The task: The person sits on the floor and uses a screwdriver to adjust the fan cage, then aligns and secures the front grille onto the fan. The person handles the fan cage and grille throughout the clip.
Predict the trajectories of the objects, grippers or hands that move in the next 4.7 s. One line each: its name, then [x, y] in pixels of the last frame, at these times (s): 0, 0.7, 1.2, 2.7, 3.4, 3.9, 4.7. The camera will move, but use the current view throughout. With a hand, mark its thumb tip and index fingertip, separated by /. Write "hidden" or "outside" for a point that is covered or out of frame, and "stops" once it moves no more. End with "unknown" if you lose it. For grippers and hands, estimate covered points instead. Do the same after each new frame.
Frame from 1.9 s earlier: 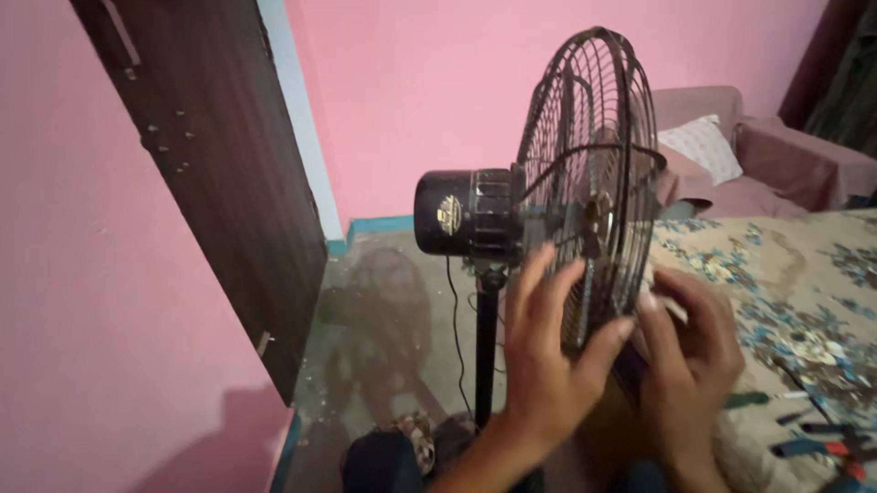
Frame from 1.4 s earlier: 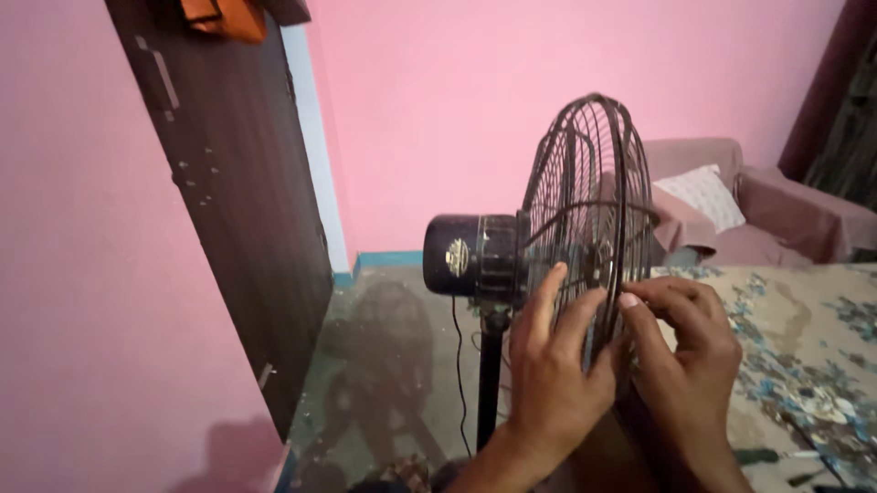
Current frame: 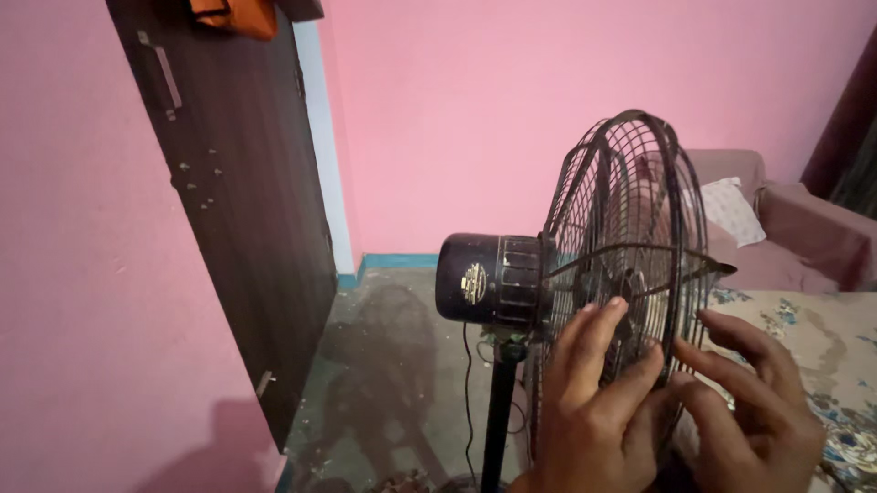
black wire fan cage: [625, 267] [612, 265] [603, 262] [653, 275] [636, 274] [656, 269] [627, 298]
left hand: [649, 394]/[652, 356] [630, 418]/[643, 384] [641, 418]/[645, 378] [669, 405]/[666, 381] [658, 407]/[657, 389] [675, 396]/[666, 371] outside
right hand: [682, 389]/[679, 352] [686, 419]/[685, 388] [673, 424]/[671, 387] [659, 422]/[674, 384] [638, 415]/[647, 384] [666, 414]/[680, 377] outside

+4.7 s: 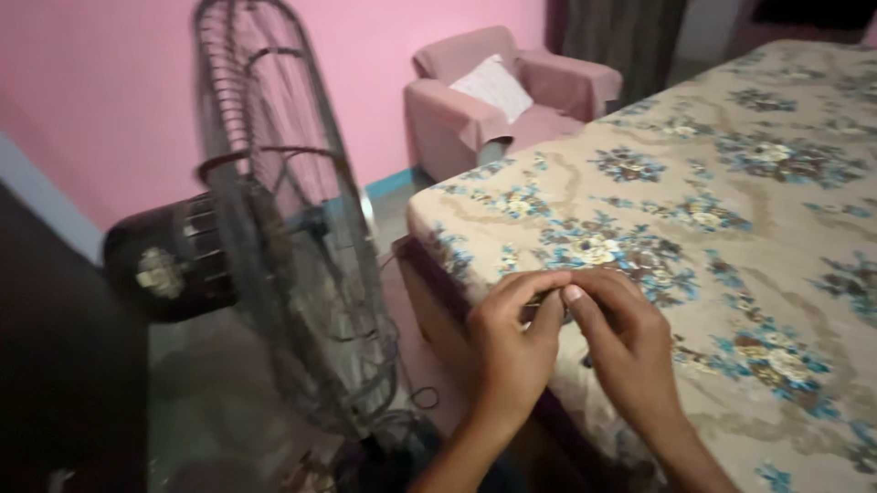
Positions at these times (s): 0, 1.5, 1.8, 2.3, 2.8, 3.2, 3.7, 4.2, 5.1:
black wire fan cage: [295, 219] [295, 219] [295, 219] [295, 219] [295, 219] [295, 219] [295, 219] [336, 217] [327, 206]
small metal screw: hidden [697, 377] [699, 375] [710, 381] [722, 387] hidden hidden hidden hidden
left hand: [558, 291]/[564, 274] [652, 384]/[656, 375] [648, 382]/[654, 372] [706, 410]/[718, 397] [687, 400]/[698, 393] [682, 382]/[682, 379] [569, 407]/[586, 381] [314, 343]/[305, 301] [371, 341]/[369, 333]
right hand: [574, 297]/[568, 283] [718, 382]/[713, 373] [715, 382]/[716, 383] [734, 379]/[732, 372] [731, 385]/[732, 375] [717, 370]/[715, 366] [604, 292]/[607, 287] [416, 293]/[421, 272] [409, 349]/[404, 303]

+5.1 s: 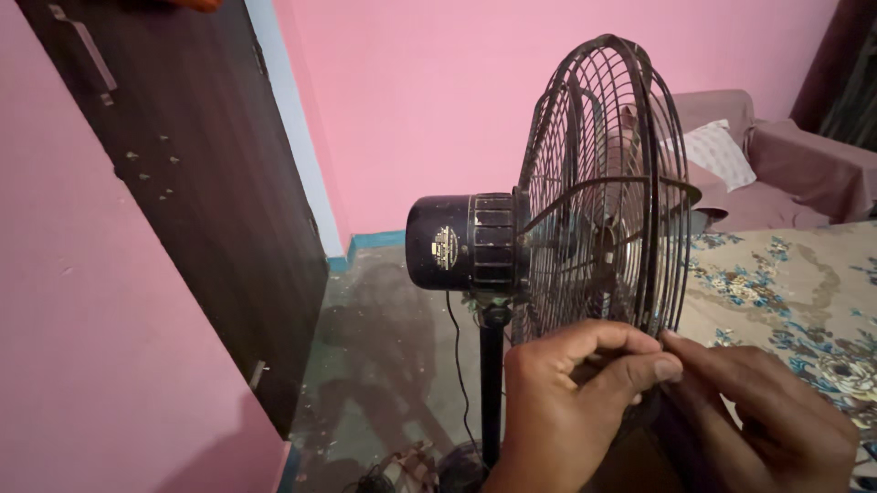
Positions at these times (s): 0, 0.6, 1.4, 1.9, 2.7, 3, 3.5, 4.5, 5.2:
left hand: [667, 360]/[660, 351] [678, 372]/[629, 336] [638, 360]/[634, 348] [642, 370]/[628, 354] [634, 369]/[631, 344] [632, 367]/[627, 335] [626, 356]/[636, 321] [639, 356]/[643, 321] [643, 357]/[643, 321]
right hand: [671, 379]/[679, 332] [692, 354]/[693, 314] [682, 351]/[676, 315] [683, 353]/[678, 312] [672, 364]/[671, 338] [669, 353]/[664, 338] [669, 354]/[672, 317] [687, 338]/[683, 315] [691, 351]/[691, 321]

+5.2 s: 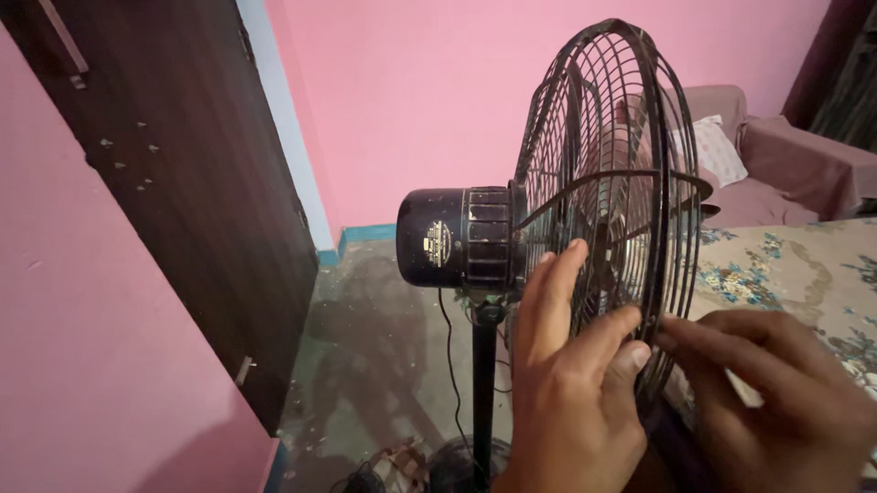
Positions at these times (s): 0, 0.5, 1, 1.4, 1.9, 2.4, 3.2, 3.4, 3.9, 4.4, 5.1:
left hand: [634, 353]/[635, 316] [634, 347]/[630, 312] [638, 358]/[629, 320] [635, 360]/[629, 321] [636, 395]/[617, 362] [621, 358]/[616, 334] [647, 367]/[625, 351] [643, 372]/[625, 354] [647, 375]/[628, 353] [646, 374]/[626, 348] [642, 366]/[629, 347]
right hand: [681, 347]/[682, 316] [657, 369]/[675, 326] [663, 362]/[677, 317] [661, 353]/[678, 322] [661, 350]/[680, 317] [653, 345]/[665, 311] [669, 334]/[677, 313] [671, 331]/[677, 316] [676, 339]/[684, 310] [673, 335]/[686, 314] [678, 352]/[669, 336]

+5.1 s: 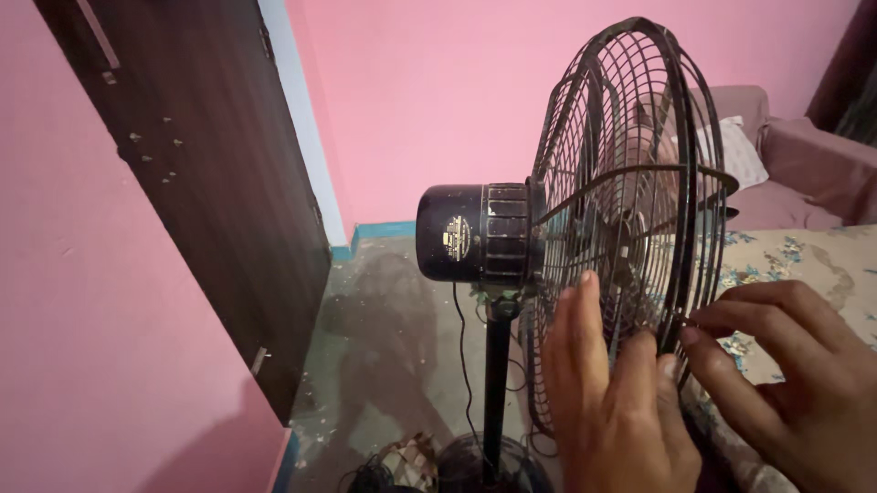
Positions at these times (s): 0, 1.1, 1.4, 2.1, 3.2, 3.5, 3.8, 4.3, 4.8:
left hand: [661, 365]/[648, 346] [667, 361]/[654, 336] [666, 365]/[650, 339] [657, 364]/[651, 337] [644, 376]/[644, 365] [646, 368]/[639, 363] [642, 371]/[637, 361] [635, 371]/[633, 364] [649, 375]/[645, 363]
right hand: [698, 352]/[688, 335] [708, 341]/[725, 318] [704, 338]/[713, 309] [694, 337]/[715, 309] [688, 347]/[698, 322] [701, 348]/[710, 333] [707, 349]/[721, 323] [709, 347]/[714, 329] [761, 347]/[764, 345]

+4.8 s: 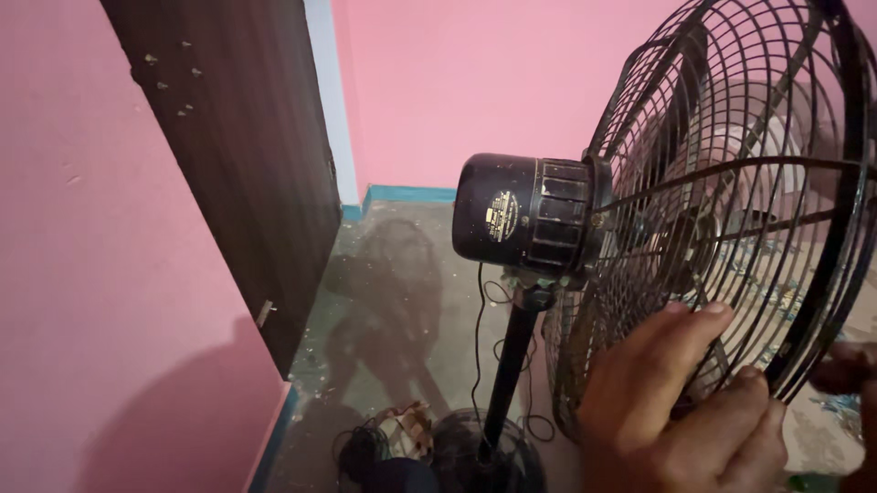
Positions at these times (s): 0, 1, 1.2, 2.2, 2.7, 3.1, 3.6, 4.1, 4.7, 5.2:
black wire fan cage: [719, 212] [724, 211] [725, 211] [724, 210] [722, 208] [725, 212] [725, 207] [731, 209] [725, 217] [747, 217]
left hand: [755, 417]/[748, 400] [776, 408]/[748, 374] [774, 418]/[748, 380] [777, 415]/[743, 379] [778, 398]/[740, 371] [782, 403]/[763, 384] [768, 393]/[749, 351] [753, 393]/[759, 354] [739, 396]/[757, 351] [805, 406]/[765, 353]
right hand: [824, 380]/[825, 377] [806, 383]/[860, 355] [801, 380]/[844, 364] [785, 373]/[818, 365] [782, 390]/[795, 370] [779, 386]/[821, 373] [773, 402]/[809, 366] [783, 403]/[829, 364] [760, 394]/[795, 361] [773, 449]/[783, 406]

